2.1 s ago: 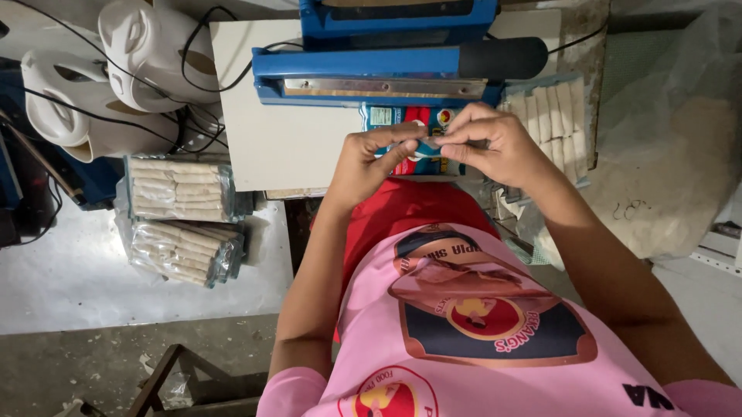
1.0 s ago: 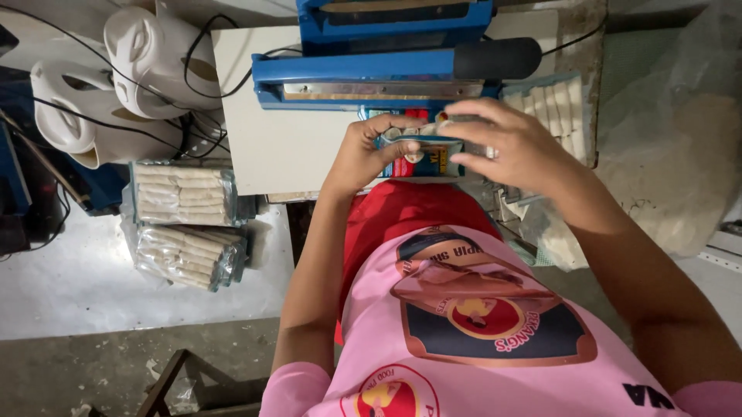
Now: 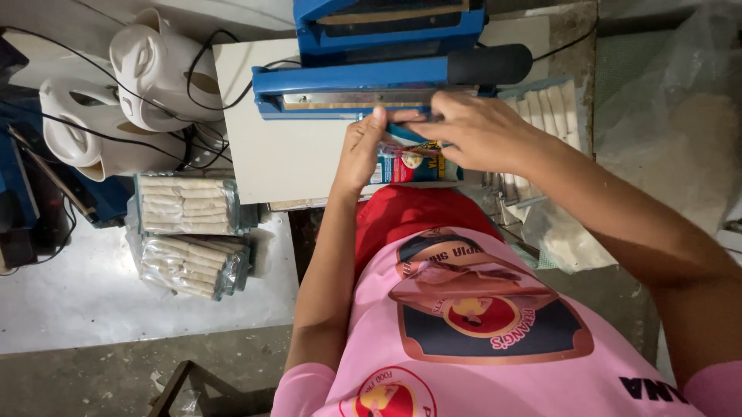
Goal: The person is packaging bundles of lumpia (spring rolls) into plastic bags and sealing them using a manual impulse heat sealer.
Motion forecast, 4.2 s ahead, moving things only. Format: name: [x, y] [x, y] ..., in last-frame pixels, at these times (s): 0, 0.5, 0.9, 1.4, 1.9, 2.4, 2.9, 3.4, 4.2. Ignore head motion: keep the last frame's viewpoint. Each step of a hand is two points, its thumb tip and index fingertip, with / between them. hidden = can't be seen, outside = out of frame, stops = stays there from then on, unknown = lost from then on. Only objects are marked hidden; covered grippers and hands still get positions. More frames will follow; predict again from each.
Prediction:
blue heat sealer arm with black grip: [394, 73] [394, 73] [394, 73] [394, 73] [394, 73] [394, 73] [394, 73] [379, 78] [373, 84]
left hand: [381, 105]/[412, 114] [423, 140]/[425, 120] [410, 122]/[414, 122] [394, 90]/[386, 95] [387, 87]/[373, 88] [457, 173]/[444, 115] stops
right hand: [443, 143]/[422, 129] [432, 131]/[437, 132] [446, 123]/[453, 118] [450, 91]/[455, 98] [448, 84]/[455, 100] [448, 85]/[456, 88] outside/[521, 16] [416, 41]/[436, 72] [420, 47]/[440, 75]

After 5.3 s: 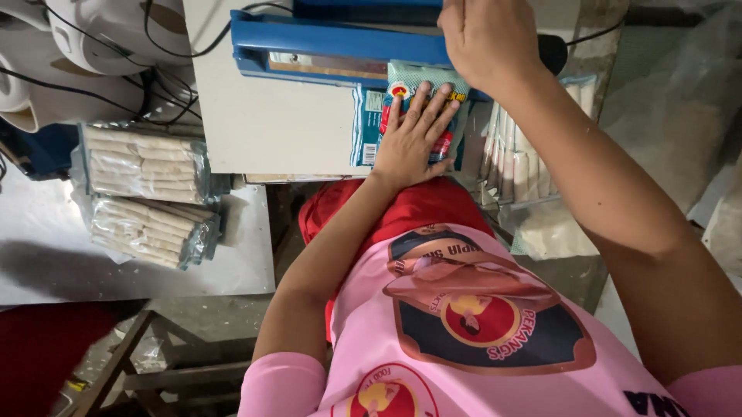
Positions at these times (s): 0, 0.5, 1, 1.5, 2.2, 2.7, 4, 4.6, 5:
teal printed lumpia pack: [424, 111] [422, 107] [424, 112] [425, 118] [404, 138] [425, 164] stops
teal printed lumpia pack: [144, 163] [144, 163] [144, 163] [144, 163] [144, 163] [146, 158] [453, 153] [451, 148] [443, 145]
left hand: [458, 160]/[457, 101] [457, 160]/[457, 103] [458, 158]/[456, 102] [448, 161]/[463, 101] [418, 154]/[444, 133] [195, 173]/[164, 194] [424, 157]/[408, 133] [444, 144]/[452, 122] [437, 145]/[446, 112]
right hand: outside/[456, 12] [436, 2]/[453, 53] outside/[450, 51] [457, 2]/[442, 34] [446, 9]/[433, 26] [415, 124]/[408, 130] [444, 153]/[450, 121] [455, 136]/[460, 127] [452, 154]/[435, 133]

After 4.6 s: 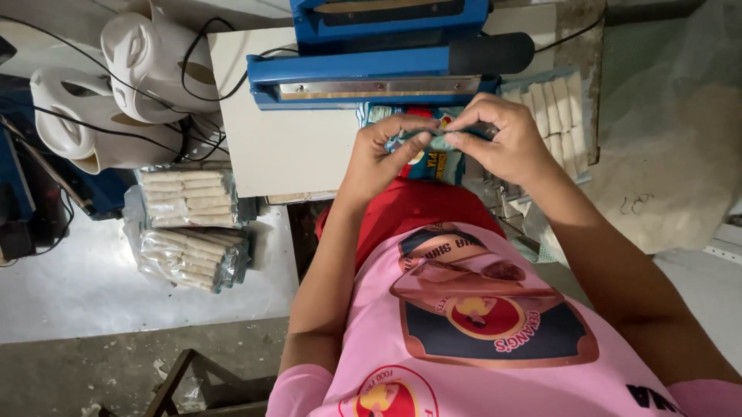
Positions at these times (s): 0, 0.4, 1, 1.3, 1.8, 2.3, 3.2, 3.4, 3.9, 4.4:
teal printed lumpia pack: [435, 140] [428, 138] [423, 136] [435, 133] [448, 134] [420, 142] [423, 127] [422, 129] [424, 128] [417, 129]
blue heat sealer arm with black grip: [392, 63] [392, 63] [392, 63] [392, 63] [392, 63] [392, 63] [392, 63] [392, 63] [376, 66] [373, 67]
left hand: [434, 142]/[438, 123] [429, 144]/[433, 115] [412, 125]/[418, 117] [430, 123]/[436, 126] [442, 135]/[442, 129] [405, 97]/[391, 118] [466, 169]/[460, 114] [466, 171]/[461, 117] [466, 171]/[464, 119] [366, 124]/[368, 116]
right hand: [447, 137]/[449, 128] [444, 152]/[425, 135] [448, 145]/[425, 129] [454, 144]/[456, 139] [472, 144]/[476, 118] [450, 93]/[455, 91] [465, 73]/[467, 89] outside/[536, 10] [408, 18]/[432, 61] [411, 19]/[415, 55]

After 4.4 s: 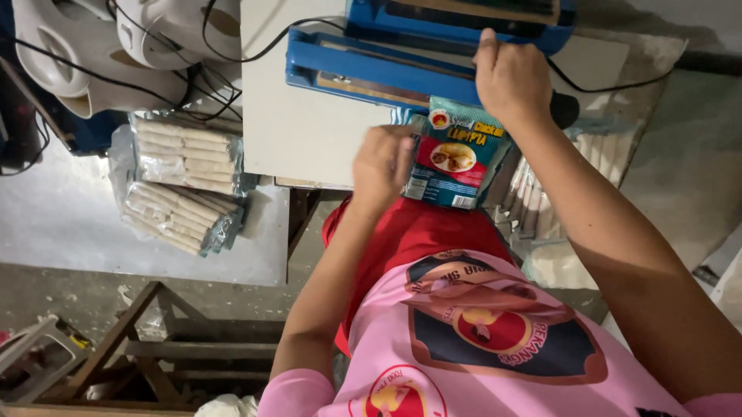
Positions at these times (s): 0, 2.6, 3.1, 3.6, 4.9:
teal printed lumpia pack: [188, 153] [188, 153] [188, 153] [188, 153] [190, 199]
blue heat sealer arm with black grip: [431, 79] [425, 90] [448, 90] stops
right hand: [487, 35]/[475, 69] [587, 102]/[557, 87] [491, 145]/[508, 130] [486, 158]/[495, 135] [474, 194]/[473, 189]

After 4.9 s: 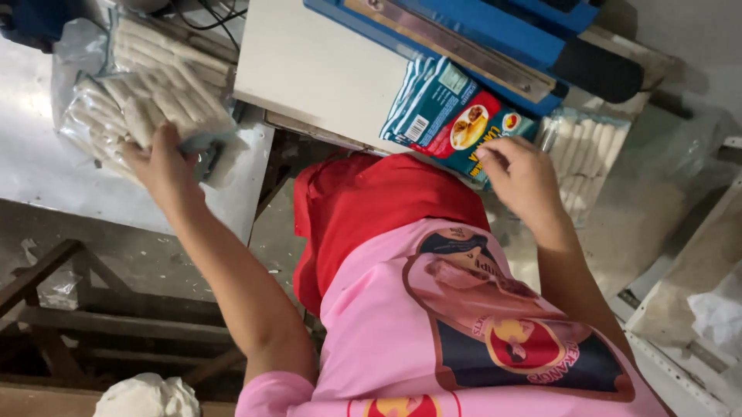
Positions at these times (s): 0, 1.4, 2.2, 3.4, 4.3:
teal printed lumpia pack: [466, 125] [350, 87] [328, 78] stops
teal printed lumpia pack: [156, 110] [333, 164] [478, 137] [494, 140] [467, 124]
left hand: [171, 127]/[147, 133] [316, 184]/[322, 159] [420, 164]/[426, 130] [455, 157]/[465, 142] [466, 50]/[455, 56]
right hand: [478, 154]/[478, 149] [363, 128]/[372, 82] [471, 141]/[476, 127] [488, 151]/[499, 131] [523, 78]/[525, 78]

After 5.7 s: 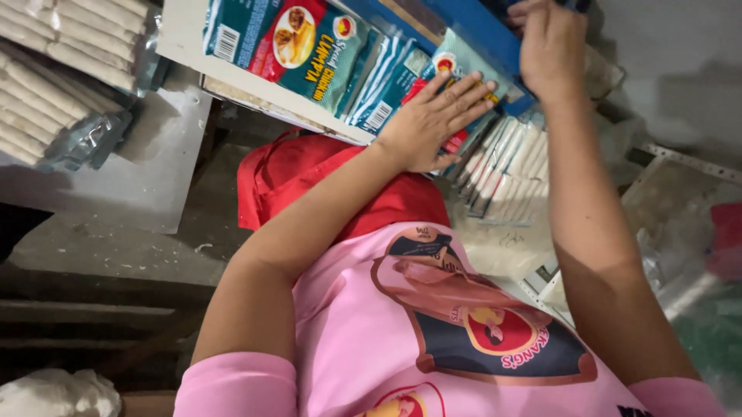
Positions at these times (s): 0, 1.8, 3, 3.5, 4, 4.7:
teal printed lumpia pack: [452, 98] [472, 96] [438, 107] [304, 41] [331, 39] [331, 39]
teal printed lumpia pack: [81, 29] [81, 29] [81, 29] [81, 29] outside [305, 111]
blue heat sealer arm with black grip: [481, 29] hidden [508, 17] stops
left hand: [468, 162]/[496, 100] [471, 160]/[497, 99] [388, 106]/[363, 82] [283, 89]/[248, 73] [105, 40]/[52, 50] [225, 140]/[218, 72]

